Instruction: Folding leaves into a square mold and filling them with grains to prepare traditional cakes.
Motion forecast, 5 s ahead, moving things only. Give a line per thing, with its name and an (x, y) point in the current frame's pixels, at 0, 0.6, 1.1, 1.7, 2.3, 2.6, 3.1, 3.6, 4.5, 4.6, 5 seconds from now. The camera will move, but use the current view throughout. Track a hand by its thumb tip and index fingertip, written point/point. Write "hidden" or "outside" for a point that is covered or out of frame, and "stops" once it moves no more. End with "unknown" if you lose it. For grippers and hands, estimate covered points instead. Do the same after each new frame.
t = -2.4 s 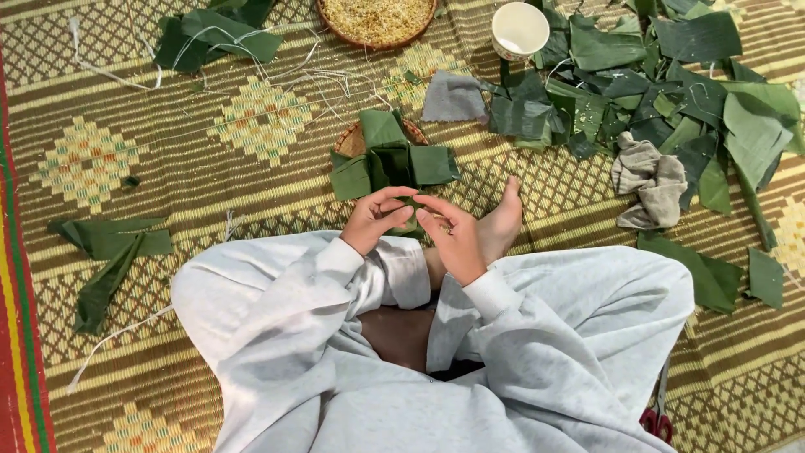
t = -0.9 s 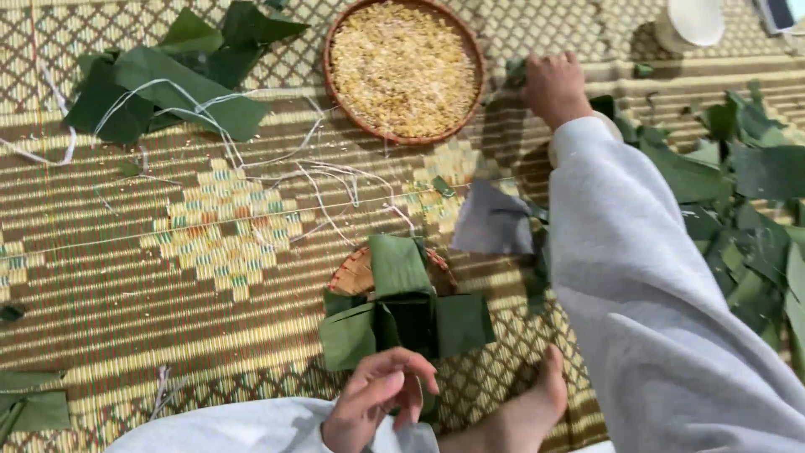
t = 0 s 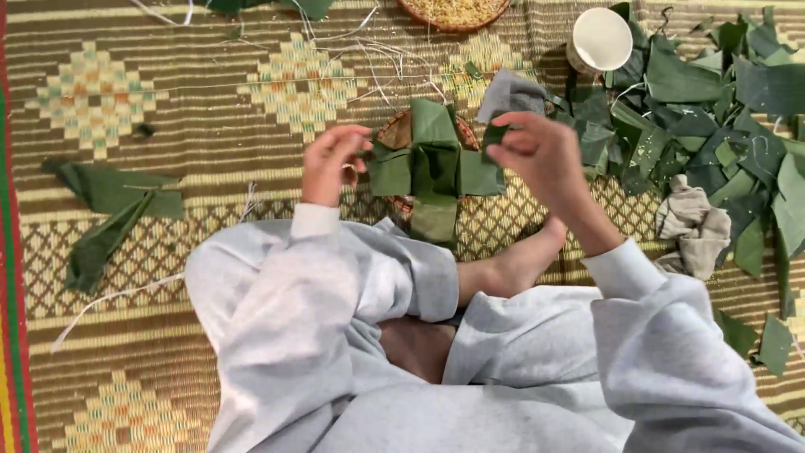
small dark green leaf piece: (494, 136) (442, 184) (445, 184) (417, 171) (418, 175) (420, 173) (421, 173) (416, 172) (420, 168) stops
left hand: (356, 134)/(362, 129) (427, 209)/(436, 162) (421, 218)/(440, 169) (420, 188)/(422, 162) (402, 182)/(421, 160) (414, 191)/(421, 163) (409, 185)/(418, 155) (399, 186)/(414, 149) (405, 188)/(412, 183) (401, 186)/(410, 182) (410, 175)/(409, 176)
right hand: (493, 152)/(493, 124) (448, 193)/(434, 174) (462, 187)/(458, 162) (435, 190)/(421, 179) (437, 194)/(424, 166) (436, 197)/(422, 167) (432, 197)/(423, 176) (427, 191)/(420, 173) (421, 188)/(413, 184) (421, 191)/(413, 180) (423, 192)/(420, 175)

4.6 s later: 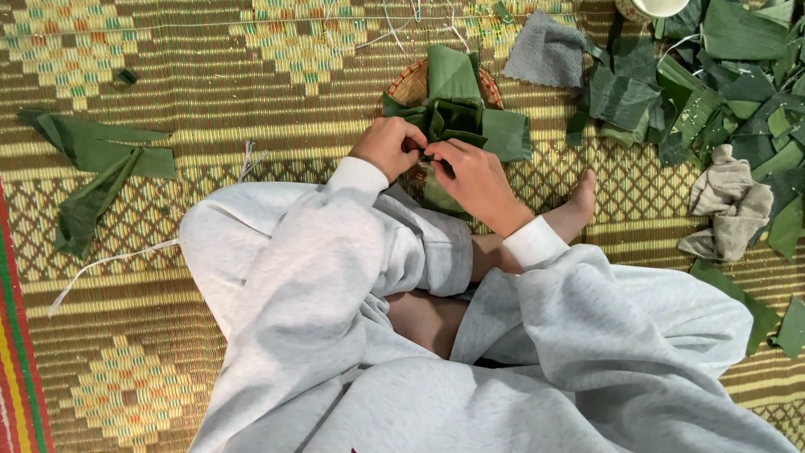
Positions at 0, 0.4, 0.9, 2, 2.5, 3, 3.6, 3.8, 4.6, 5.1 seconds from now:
small dark green leaf piece: (436, 135) (437, 131) (440, 134) (440, 133) (431, 134) (442, 137) (446, 135) (444, 136) (448, 131) (452, 126)
left hand: (413, 154)/(423, 150) (424, 143)/(423, 143) (427, 137)/(423, 134) (421, 138)/(427, 122) (424, 135)/(424, 126) (421, 143)/(419, 126) (428, 137)/(418, 123) (425, 134)/(418, 117) (419, 134)/(418, 99) (413, 127)/(417, 104)
right hand: (438, 164)/(430, 151) (440, 164)/(438, 145) (435, 162)/(435, 159) (451, 113)/(454, 123) (443, 133)/(442, 135) (453, 189)/(449, 168) (442, 192)/(436, 160) (442, 196)/(438, 162) (440, 203)/(439, 159) (469, 154)/(467, 143)

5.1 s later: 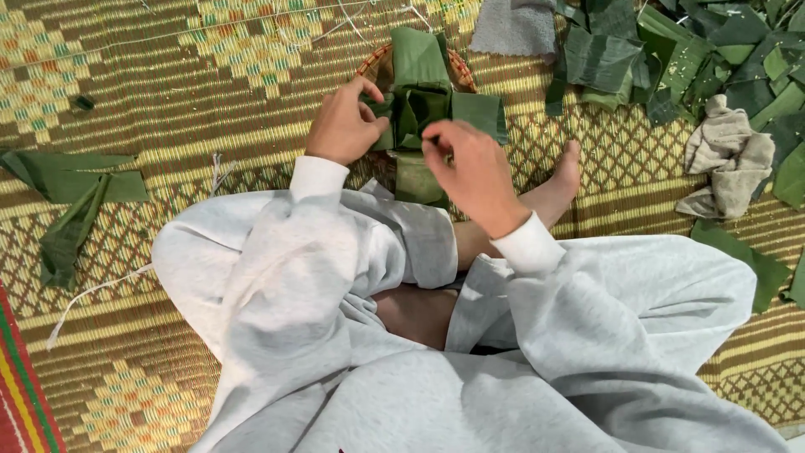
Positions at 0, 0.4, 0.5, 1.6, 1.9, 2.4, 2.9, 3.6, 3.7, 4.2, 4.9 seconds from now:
small dark green leaf piece: (409, 123) (379, 122) (379, 124) (386, 132) (388, 135) (394, 134) (403, 130) (397, 131) (397, 131) (401, 127) (405, 129)
left hand: (377, 126)/(378, 102) (374, 128)/(373, 104) (376, 128)/(374, 104) (381, 127)/(372, 114) (382, 127)/(373, 114) (387, 132)/(372, 109) (389, 134)/(370, 110) (383, 132)/(375, 112) (385, 130)/(375, 114) (387, 131)/(375, 111) (387, 139)/(382, 100)
right hand: (431, 150)/(427, 139) (392, 124)/(404, 130) (393, 127)/(404, 133) (397, 136)/(404, 144) (399, 141)/(397, 144) (412, 133)/(406, 131) (427, 121)/(430, 117) (417, 131)/(412, 139) (414, 124)/(417, 138) (414, 136)/(418, 140) (415, 182)/(421, 138)

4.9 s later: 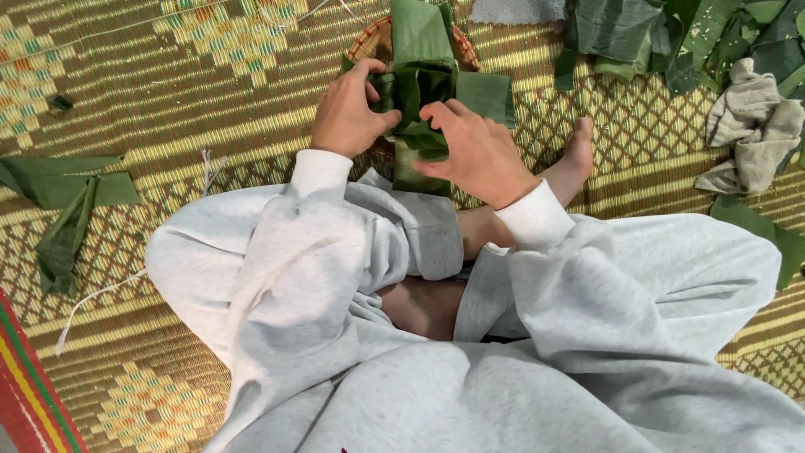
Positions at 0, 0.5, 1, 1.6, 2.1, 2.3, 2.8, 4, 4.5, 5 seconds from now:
left hand: (389, 117)/(382, 73) (385, 119)/(378, 66) (380, 115)/(378, 71) (407, 108)/(389, 53) (391, 89)/(381, 49) (400, 92)/(381, 41) (393, 91)/(382, 41) (386, 96)/(377, 44) (386, 87)/(373, 46) (393, 95)/(377, 47)
right hand: (423, 165)/(428, 116) (404, 143)/(423, 114) (402, 104)/(420, 111) (476, 87)/(457, 70) (463, 97)/(468, 60) (458, 96)/(465, 61) (454, 91)/(466, 55) (423, 117)/(404, 101) (406, 121)/(400, 103) (448, 96)/(476, 94)

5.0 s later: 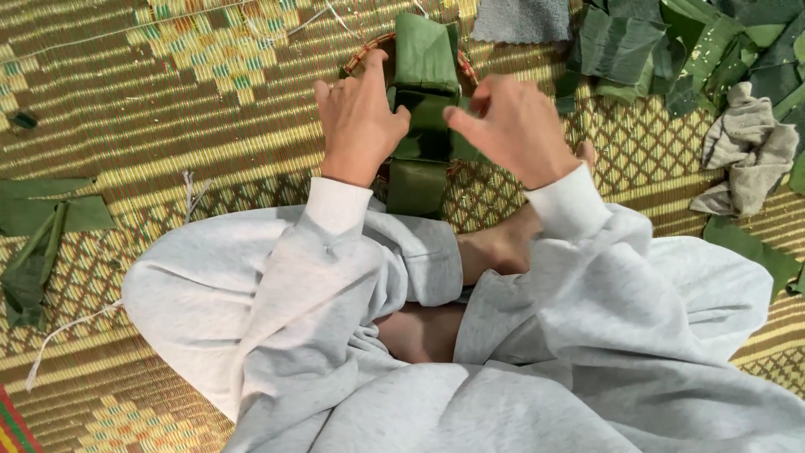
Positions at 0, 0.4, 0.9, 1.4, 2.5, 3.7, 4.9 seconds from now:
square mold lined with green leaves: (423, 122) (424, 122) (423, 124) (429, 117) (425, 112) (440, 110) (436, 114)
left hand: (394, 107)/(377, 56) (389, 110)/(375, 59) (387, 107)/(380, 74) (374, 48)/(374, 53) (380, 93)/(378, 51) (425, 102)/(442, 78) (406, 119)/(402, 84)
right hand: (455, 112)/(484, 108) (453, 118)/(470, 122) (456, 108)/(471, 70) (501, 96)/(515, 67) (461, 107)/(474, 118) (478, 144)/(472, 103) (454, 146)/(423, 109)

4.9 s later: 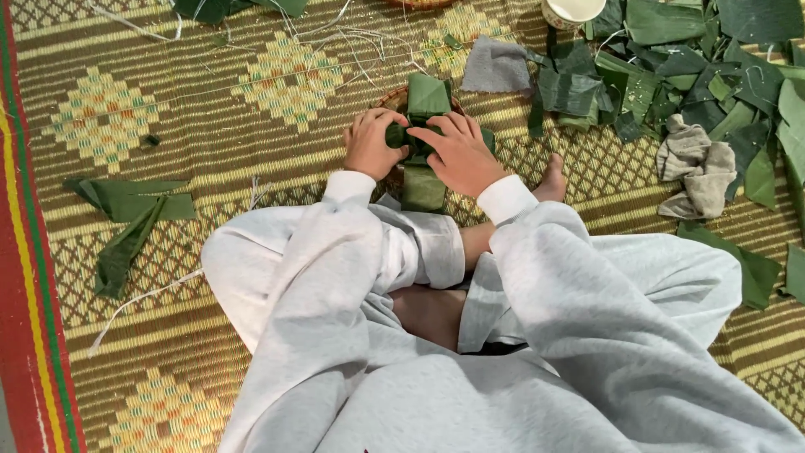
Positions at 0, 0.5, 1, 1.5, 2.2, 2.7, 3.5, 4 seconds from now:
left hand: (407, 151)/(404, 127) (402, 146)/(397, 124) (398, 140)/(393, 118) (399, 140)/(388, 126) (401, 144)/(391, 132) (394, 141)/(390, 129) (394, 147)/(386, 129) (395, 149)/(387, 131)
right hand: (436, 152)/(414, 132) (429, 156)/(416, 142) (427, 158)/(418, 142) (428, 156)/(419, 142) (428, 156)/(420, 141) (435, 155)/(425, 140) (410, 139)/(416, 141) (408, 146)/(411, 149)

